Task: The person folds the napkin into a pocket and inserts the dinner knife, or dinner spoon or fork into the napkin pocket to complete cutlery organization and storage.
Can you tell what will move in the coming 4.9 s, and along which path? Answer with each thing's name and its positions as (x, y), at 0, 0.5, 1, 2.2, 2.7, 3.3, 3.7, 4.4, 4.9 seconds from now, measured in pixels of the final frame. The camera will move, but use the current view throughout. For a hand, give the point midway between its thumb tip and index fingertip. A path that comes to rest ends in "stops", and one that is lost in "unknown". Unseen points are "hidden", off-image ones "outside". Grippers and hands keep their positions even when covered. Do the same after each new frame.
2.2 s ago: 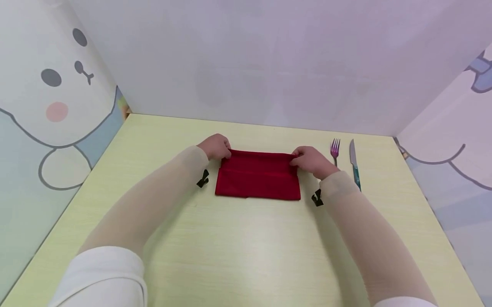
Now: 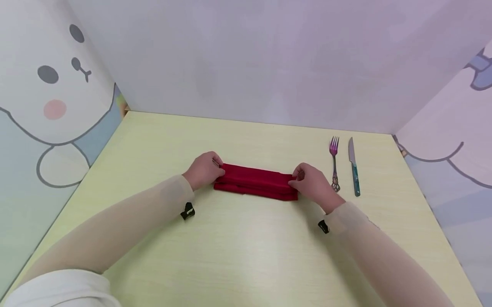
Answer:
left hand: (221, 169) (222, 173) (220, 177) (238, 190) (231, 201) (231, 205) (224, 195) (210, 187) (224, 192)
right hand: (294, 181) (269, 187) (257, 203) (263, 204) (263, 204) (253, 208) (248, 199) (234, 193) (241, 175)

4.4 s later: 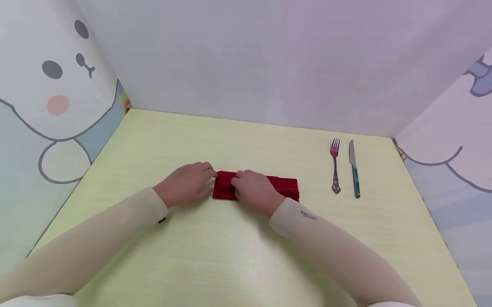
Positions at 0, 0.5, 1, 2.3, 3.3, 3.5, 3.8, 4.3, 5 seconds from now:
left hand: (212, 186) (226, 192) (223, 192) (220, 190) (218, 186) (219, 186) (218, 184) (218, 181) (220, 186)
right hand: (236, 192) (243, 175) (242, 176) (229, 204) (227, 207) (228, 209) (229, 210) (239, 210) (263, 210)

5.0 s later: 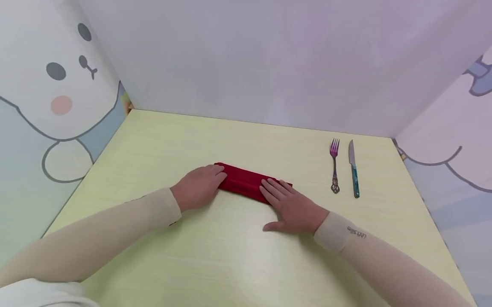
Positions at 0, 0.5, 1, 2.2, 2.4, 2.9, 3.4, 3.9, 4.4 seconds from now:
left hand: (219, 185) (228, 199) (231, 194) (217, 194) (217, 194) (218, 195) (217, 194) (220, 193) (222, 174)
right hand: (262, 210) (266, 210) (268, 196) (280, 199) (279, 199) (280, 199) (281, 198) (284, 196) (289, 188)

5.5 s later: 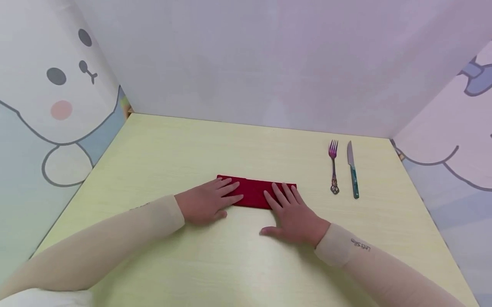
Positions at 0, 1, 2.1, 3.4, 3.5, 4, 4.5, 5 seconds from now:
left hand: (233, 209) (230, 212) (255, 251) unknown
right hand: (263, 214) (267, 211) (243, 190) (254, 193) (255, 192) (264, 191) (287, 178) (322, 159)

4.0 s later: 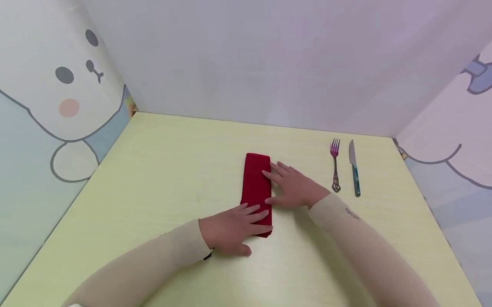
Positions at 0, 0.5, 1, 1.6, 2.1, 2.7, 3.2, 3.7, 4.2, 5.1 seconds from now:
iridescent purple fork: (335, 164) (335, 164) (335, 164) (329, 162) (322, 164) (326, 162) (322, 162) (322, 157) (311, 158) (272, 157)
right hand: (265, 188) (288, 176) (323, 157) (336, 164) (334, 171) (333, 170) (330, 163) (330, 157) (321, 157) (276, 155)

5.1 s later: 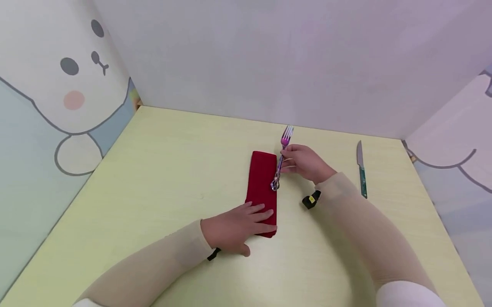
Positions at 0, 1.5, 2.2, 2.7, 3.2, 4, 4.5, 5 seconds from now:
iridescent purple fork: (281, 158) (256, 177) (255, 179) (253, 188) stops
left hand: (263, 245) (262, 238) (262, 237) stops
right hand: (282, 154) (254, 176) (261, 149) (257, 162) (257, 162) (317, 157) (367, 147) (367, 167)

